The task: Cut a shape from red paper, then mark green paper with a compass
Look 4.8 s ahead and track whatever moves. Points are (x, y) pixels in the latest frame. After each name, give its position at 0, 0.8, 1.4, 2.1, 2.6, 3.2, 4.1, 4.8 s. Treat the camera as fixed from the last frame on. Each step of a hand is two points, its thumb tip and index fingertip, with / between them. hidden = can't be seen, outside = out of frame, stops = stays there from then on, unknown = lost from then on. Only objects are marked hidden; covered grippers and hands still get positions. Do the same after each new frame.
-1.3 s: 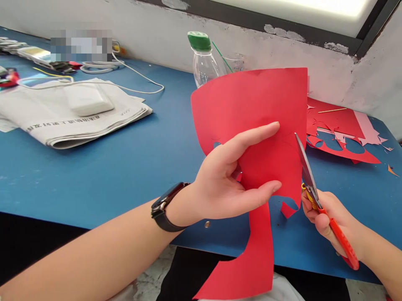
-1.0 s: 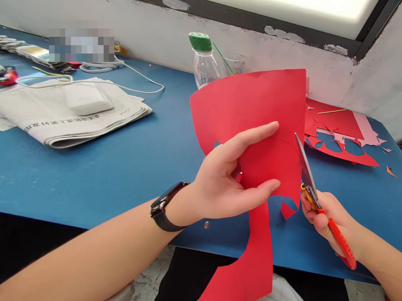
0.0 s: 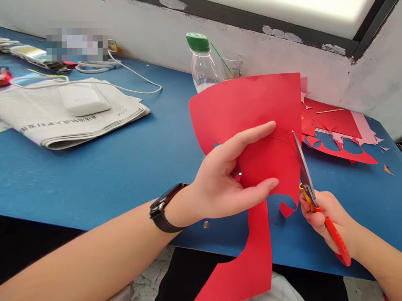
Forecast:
left hand: (275, 193)/(277, 127) (274, 186)/(282, 122) (274, 179)/(280, 111) (275, 194)/(278, 110) (273, 187)/(281, 111) (270, 185)/(281, 115) (267, 186)/(280, 117) (264, 187)/(283, 121)

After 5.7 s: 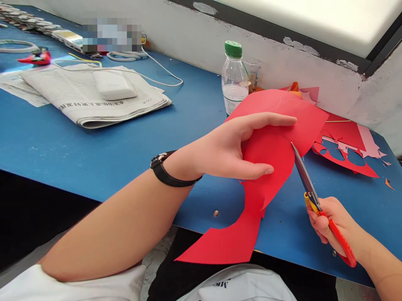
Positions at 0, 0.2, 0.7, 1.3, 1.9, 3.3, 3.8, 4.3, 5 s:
red paper sheet: (269, 146) (269, 147) (269, 150) (269, 149) (281, 148) (282, 149) (282, 149) (280, 151) (284, 152)
scissors with red and yellow handles: (318, 208) (319, 208) (319, 208) (320, 208) (320, 204) (321, 206) (321, 205) (322, 205) (324, 200)
left hand: (274, 177)/(299, 127) (273, 179)/(299, 131) (269, 186)/(302, 140) (266, 186)/(300, 134) (276, 152)/(289, 137) (278, 162)/(297, 134) (279, 163)/(295, 135) (275, 163)/(296, 138) (284, 151)/(289, 133)
right hand: (317, 219)/(321, 224) (321, 220)/(324, 224) (320, 219)/(324, 223) (320, 218)/(325, 223) (316, 212)/(324, 223) (314, 215)/(324, 223) (318, 215)/(324, 222) (320, 214)/(326, 222) (321, 209)/(323, 219)

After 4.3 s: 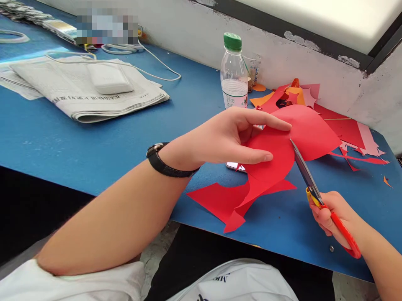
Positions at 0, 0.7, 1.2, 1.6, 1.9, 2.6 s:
red paper sheet: (279, 147) (283, 148) (282, 140) (281, 140) (278, 147) (279, 151)
left hand: (274, 159)/(295, 134) (283, 147)/(288, 129) (280, 147)/(288, 126) (276, 151)/(293, 128) (273, 159)/(290, 131) (279, 167)/(298, 137)

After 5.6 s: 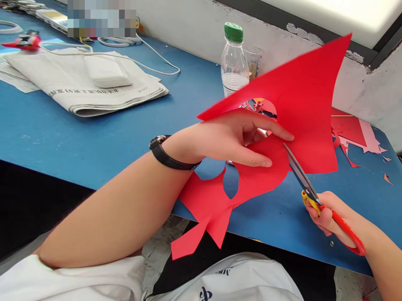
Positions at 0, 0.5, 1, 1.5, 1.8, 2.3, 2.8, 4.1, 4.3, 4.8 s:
red paper sheet: hidden hidden (278, 146) (276, 150) (275, 155) (272, 160) (271, 161) (312, 136) (308, 136) (305, 137)
scissors with red and yellow handles: (317, 203) (317, 203) (317, 203) (318, 203) (318, 204) (318, 206) (318, 206) (325, 189) (325, 188) (321, 190)
right hand: (324, 209)/(320, 219) (326, 211)/(320, 219) (326, 210)/(321, 219) (322, 211)/(322, 221) (322, 213)/(323, 221) (317, 215)/(325, 223) (314, 214)/(326, 224) (334, 194)/(318, 207) (328, 194)/(318, 207) (321, 196)/(315, 207)

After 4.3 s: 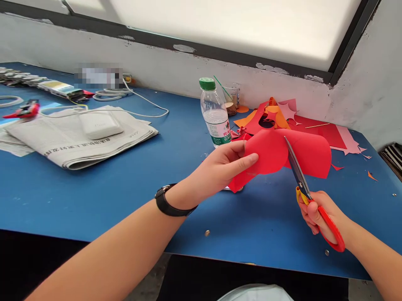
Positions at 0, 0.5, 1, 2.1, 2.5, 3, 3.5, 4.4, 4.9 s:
red paper sheet: (280, 153) (277, 154) (279, 159) (278, 158) (278, 158) (276, 158) (274, 159) (273, 156) (272, 161)
left hand: (264, 160)/(262, 158) (267, 158)/(262, 160) (266, 162)/(256, 171) unknown
right hand: (308, 201)/(309, 216) (302, 205)/(306, 216) (306, 206)/(304, 218) (306, 209)/(314, 216) (307, 209)/(314, 216) (305, 209)/(315, 216) (302, 210)/(315, 217) (305, 208)/(312, 215) (309, 209)/(307, 218)

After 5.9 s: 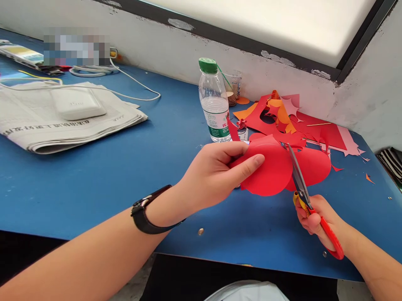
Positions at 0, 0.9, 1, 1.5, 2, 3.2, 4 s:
red paper sheet: (279, 166) (279, 166) (279, 165) (277, 163) (276, 163) (270, 163) (264, 169)
left hand: (268, 160)/(259, 170) (266, 158)/(259, 164) (266, 157)/(257, 166) (264, 150)/(254, 160) (266, 148)/(258, 150) (258, 151)/(256, 138) (263, 155)/(258, 144)
right hand: (311, 218)/(309, 221) (311, 218)/(312, 220) (311, 218)/(313, 220) (306, 217)/(314, 219) (307, 214)/(313, 218) (308, 211)/(309, 218) (310, 215)/(311, 219)

